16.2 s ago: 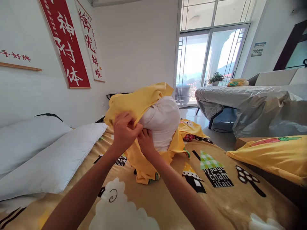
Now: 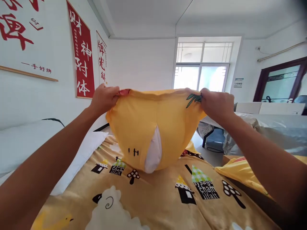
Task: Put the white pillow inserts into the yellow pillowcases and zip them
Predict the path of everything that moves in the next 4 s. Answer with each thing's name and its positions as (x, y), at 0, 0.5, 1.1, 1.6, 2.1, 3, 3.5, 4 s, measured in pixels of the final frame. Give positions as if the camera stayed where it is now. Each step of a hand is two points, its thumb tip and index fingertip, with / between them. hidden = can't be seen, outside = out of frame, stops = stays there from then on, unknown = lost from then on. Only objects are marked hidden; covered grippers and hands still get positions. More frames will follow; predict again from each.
white pillow insert: (154, 151) (154, 145) (147, 158) (142, 161) (142, 160) (141, 157) hidden hidden
yellow pillowcase with Hi print: (153, 125) (156, 103) (149, 158) (148, 173) (145, 182) (145, 179) (145, 120) (146, 128)
left hand: (116, 95)/(115, 100) (113, 54)/(110, 61) (137, 119)/(138, 115) (140, 153)/(141, 153) (120, 176)/(121, 173) (127, 185)/(126, 190) (122, 107)/(123, 107) (118, 100)/(117, 99)
right hand: (201, 100)/(200, 101) (209, 74)/(209, 77) (150, 142)/(151, 133) (142, 181)/(142, 182) (179, 209)/(174, 192) unknown

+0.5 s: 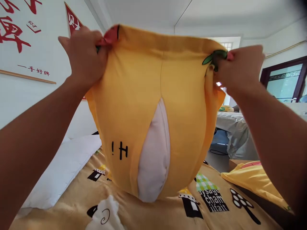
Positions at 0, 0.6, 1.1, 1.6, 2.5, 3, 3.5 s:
white pillow insert: (154, 153) (147, 166) (142, 167) (142, 167) (140, 165) hidden hidden
yellow pillowcase with Hi print: (156, 105) (149, 166) (149, 182) (145, 194) (145, 192) (145, 124) (145, 133)
left hand: (105, 50)/(102, 58) (137, 122)/(137, 117) (140, 159)/(141, 159) (118, 187)/(119, 182) (125, 199)/(124, 204) (120, 110)/(120, 110) (113, 102)/(113, 101)
right hand: (216, 70)/(217, 75) (151, 148)/(151, 137) (142, 191)/(142, 193) (185, 227)/(178, 205) unknown

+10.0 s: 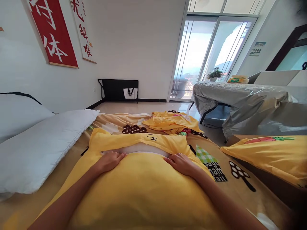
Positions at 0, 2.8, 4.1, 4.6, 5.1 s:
white pillow insert: (142, 149) (138, 144) (129, 147) (132, 148) (131, 150)
right hand: (164, 158)/(169, 165) (174, 149)/(173, 148) (178, 139)/(172, 136) (185, 139)/(178, 135) (180, 141)/(174, 136)

